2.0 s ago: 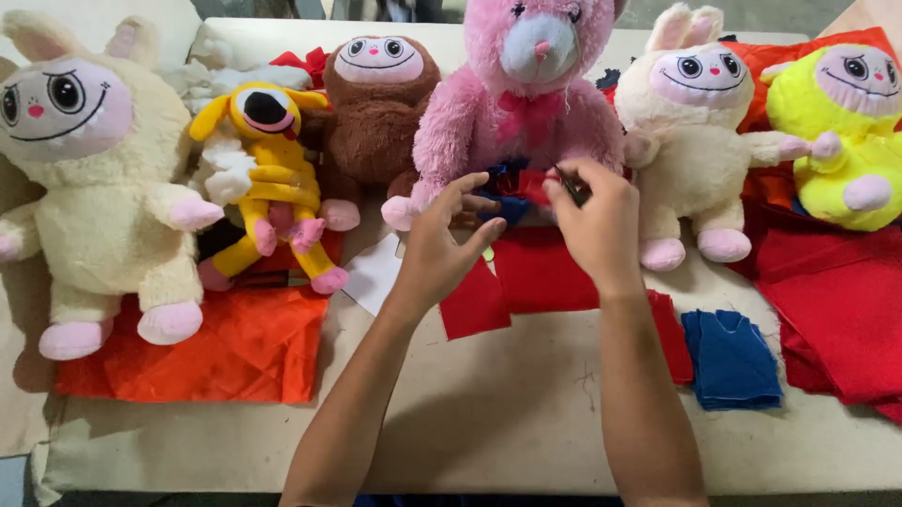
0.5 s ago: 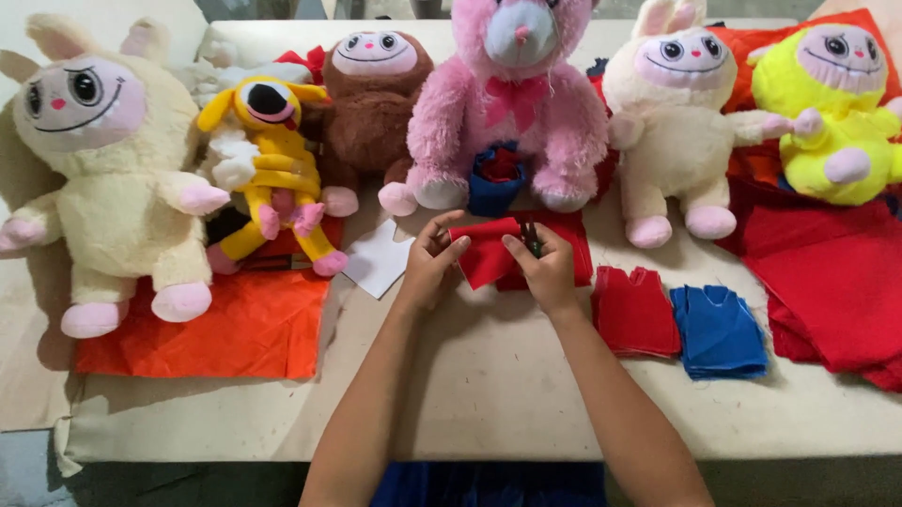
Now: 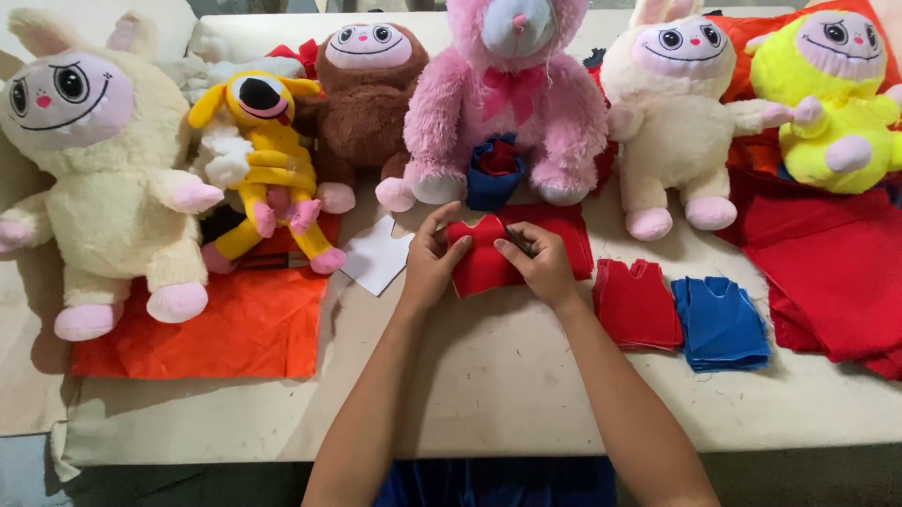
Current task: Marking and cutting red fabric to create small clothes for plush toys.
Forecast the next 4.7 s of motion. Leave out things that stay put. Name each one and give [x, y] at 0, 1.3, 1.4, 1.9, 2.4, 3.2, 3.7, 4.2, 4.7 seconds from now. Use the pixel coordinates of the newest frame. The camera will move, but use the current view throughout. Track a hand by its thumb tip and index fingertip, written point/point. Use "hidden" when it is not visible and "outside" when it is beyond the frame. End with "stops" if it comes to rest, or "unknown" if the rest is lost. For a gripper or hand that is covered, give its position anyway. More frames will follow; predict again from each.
red shirt-shaped fabric cutout: [482, 255] [622, 301] [620, 302] [628, 294] stops
dark thread snips: [523, 244] [669, 297] [668, 299] [660, 298] [609, 277] [534, 245] [514, 248] [526, 241] [530, 239]
yellow tailor's chalk: [470, 225] [470, 225] [470, 225] [470, 225] [470, 225] [470, 225] [480, 232] [469, 217] [491, 233]
left hand: [469, 239]/[458, 203] [476, 237]/[482, 232] [477, 240]/[482, 234] [480, 240]/[487, 240] [488, 250]/[489, 239] [461, 238]/[456, 218] [482, 246]/[480, 230] [477, 228]/[470, 221] [488, 245]/[491, 232]
right hand: [493, 241]/[497, 243] [647, 293]/[657, 290] [648, 297]/[659, 295] [645, 297]/[659, 283] [600, 314]/[628, 294] [535, 255]/[540, 240] [514, 258]/[513, 240] [523, 244]/[521, 238] [507, 237]/[506, 235]

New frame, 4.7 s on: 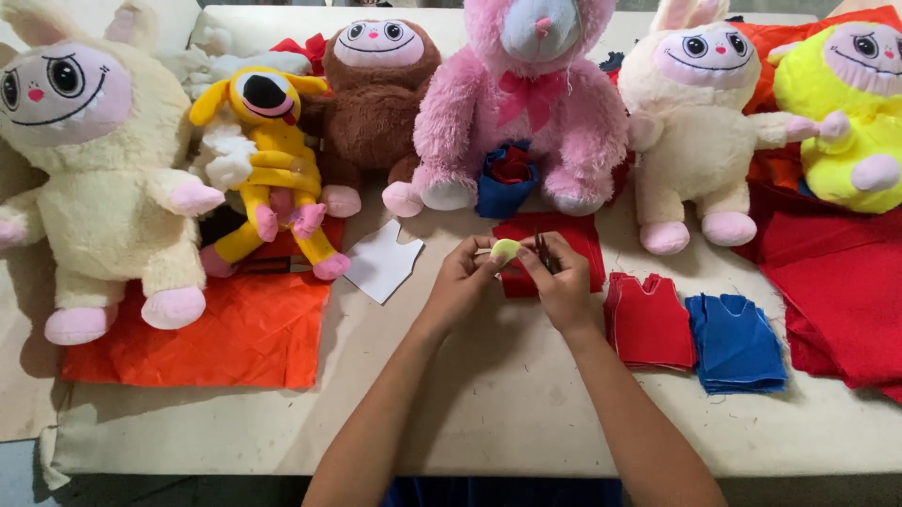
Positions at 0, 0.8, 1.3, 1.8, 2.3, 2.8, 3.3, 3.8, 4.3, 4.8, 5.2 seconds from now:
dark thread snips: [544, 253] [546, 255] [534, 266] [510, 273] [560, 252] [544, 254] [575, 240] [531, 259] [503, 284] [489, 291] [496, 290]
yellow tailor's chalk: [505, 249] [451, 239] [451, 234] [451, 227] stops
red fabric square: [557, 234] [557, 234] [540, 248] [535, 239] [517, 258] [465, 262] [442, 257] [479, 285] [462, 308] [460, 309] [468, 314]
white paper shirt template: [382, 262] [382, 262] [382, 262] [382, 262] [382, 262] [382, 262] [382, 262] [382, 262] [382, 262] [410, 254] [410, 292]
left hand: [499, 258]/[502, 244] [451, 251]/[440, 250] [463, 257]/[460, 239] [488, 239]/[500, 257] [474, 240]/[485, 241] [417, 229]/[427, 227] [417, 222]/[429, 223] [452, 246]/[459, 238] [423, 264]/[394, 228] [419, 252]/[387, 215] [410, 247]/[394, 229]
right hand: [520, 251]/[519, 248] [523, 244]/[528, 248] [515, 284]/[530, 249] [515, 281]/[510, 259] [547, 245]/[560, 230] [535, 259]/[549, 250] [575, 251]/[589, 232] [499, 267]/[502, 252] [486, 295]/[498, 271] [471, 310]/[471, 258] [479, 312]/[489, 276]

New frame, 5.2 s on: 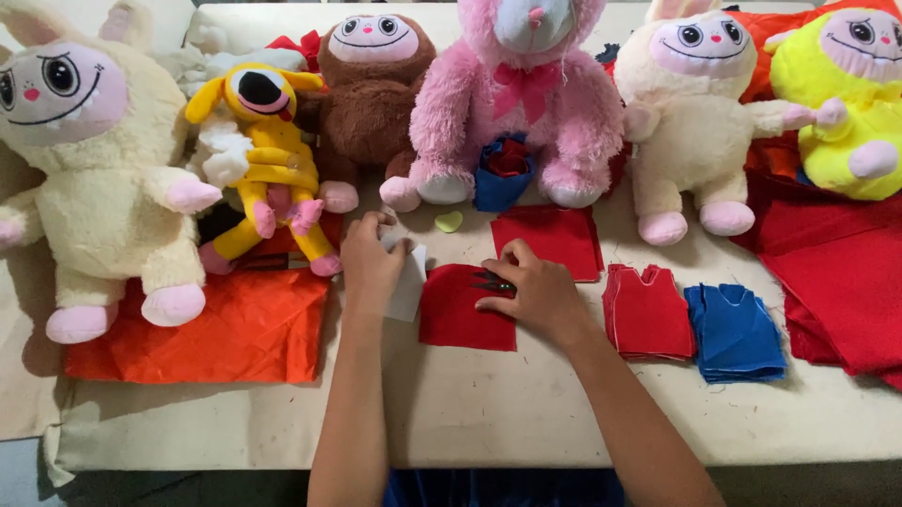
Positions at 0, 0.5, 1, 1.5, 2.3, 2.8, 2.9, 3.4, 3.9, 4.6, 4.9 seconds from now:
dark thread snips: [495, 283] [519, 256] [539, 246] [525, 251] [516, 261] [494, 292] [496, 292] [497, 293] [534, 257] [527, 259] [526, 259]
red fabric square: [467, 307] [416, 300] stops
white paper shirt template: [406, 282] [407, 257] [488, 289] [479, 288] [468, 301] [462, 308] [461, 307] [456, 304] [456, 303] [469, 299] [468, 299]
left hand: [409, 242]/[392, 224] [405, 222]/[393, 216] [488, 302]/[487, 266] [483, 326]/[494, 296] [449, 278]/[455, 265] [440, 313]/[440, 272] [439, 315]/[439, 272] [439, 319]/[441, 273] [439, 317]/[439, 274] [485, 328]/[495, 304] [483, 328]/[495, 303]
right hand: [478, 306]/[487, 270] [486, 258]/[496, 231] [526, 240]/[530, 231] [521, 255]/[520, 240] [509, 263]/[509, 246] [484, 301]/[482, 281] [483, 301]/[482, 280] [484, 304]/[481, 282] [527, 258]/[520, 240] stops

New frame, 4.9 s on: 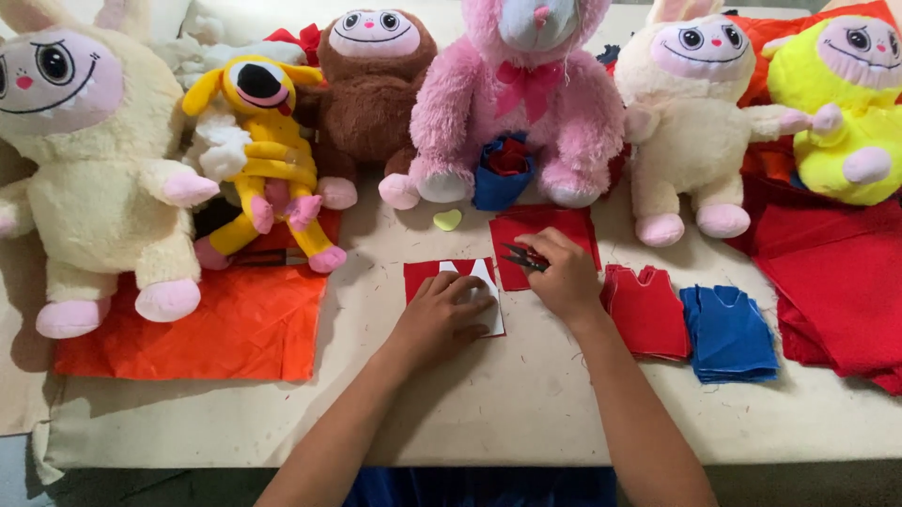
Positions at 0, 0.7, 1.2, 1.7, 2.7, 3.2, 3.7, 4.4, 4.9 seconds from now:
dark thread snips: [526, 258] [492, 290] [497, 286] [498, 283] [497, 282] [560, 233] [547, 237] stops
left hand: [482, 326]/[494, 302] [482, 324]/[492, 305] [447, 308]/[448, 276] [448, 305]/[452, 277] [456, 304]/[473, 292] [479, 323]/[485, 299] [482, 318]/[489, 293] stops
right hand: [525, 261]/[518, 243] [498, 294]/[480, 282] [488, 289]/[484, 283] [491, 289]/[483, 270] [490, 291]/[484, 270] [545, 233]/[554, 212] [540, 238]/[553, 215] [533, 239]/[556, 221] [530, 244]/[555, 225]

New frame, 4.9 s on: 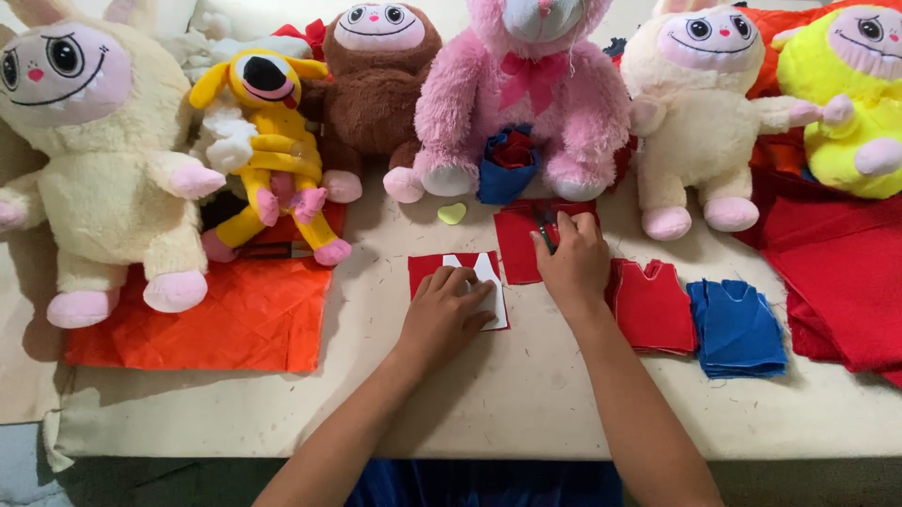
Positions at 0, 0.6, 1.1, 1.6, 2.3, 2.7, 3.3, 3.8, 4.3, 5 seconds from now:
yellow tailor's chalk: [451, 213] [451, 213] [451, 213] [451, 213] [451, 213] [451, 213] [451, 213] [471, 215] [502, 268] [494, 260]
left hand: [485, 311]/[492, 285] [471, 303]/[475, 283] [446, 300]/[446, 273] [445, 294]/[449, 272] [447, 292]/[450, 272] [445, 291]/[452, 271] [476, 310]/[480, 288] [476, 309]/[487, 281] [480, 306]/[492, 290] [479, 306]/[493, 290]
right hand: [534, 237]/[559, 218] [481, 279]/[485, 270] [477, 289]/[486, 270] [479, 286]/[486, 269] [478, 285]/[485, 268] [477, 287]/[486, 268] [479, 231]/[479, 230] [468, 224]/[473, 214] [501, 267]/[506, 277] [491, 255]/[504, 266]

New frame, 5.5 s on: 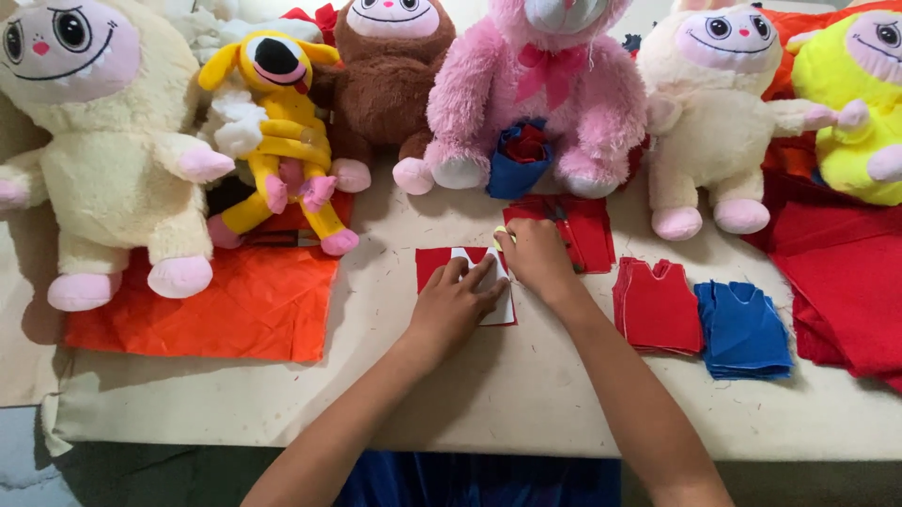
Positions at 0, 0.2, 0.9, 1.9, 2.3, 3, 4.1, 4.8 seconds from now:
yellow tailor's chalk: [500, 237] [501, 234] [491, 255] [475, 252] [464, 237] [475, 251] [467, 250] [477, 256]
left hand: [489, 301]/[503, 285] [487, 303]/[502, 287] [474, 312]/[499, 288] [482, 318]/[500, 286] stops
right hand: [497, 236]/[507, 242] [501, 232]/[507, 239] [492, 252]/[497, 255] [476, 249]/[478, 253] [464, 236]/[468, 237] [473, 240]/[467, 241] [466, 254]/[466, 252] [472, 241]/[467, 240]

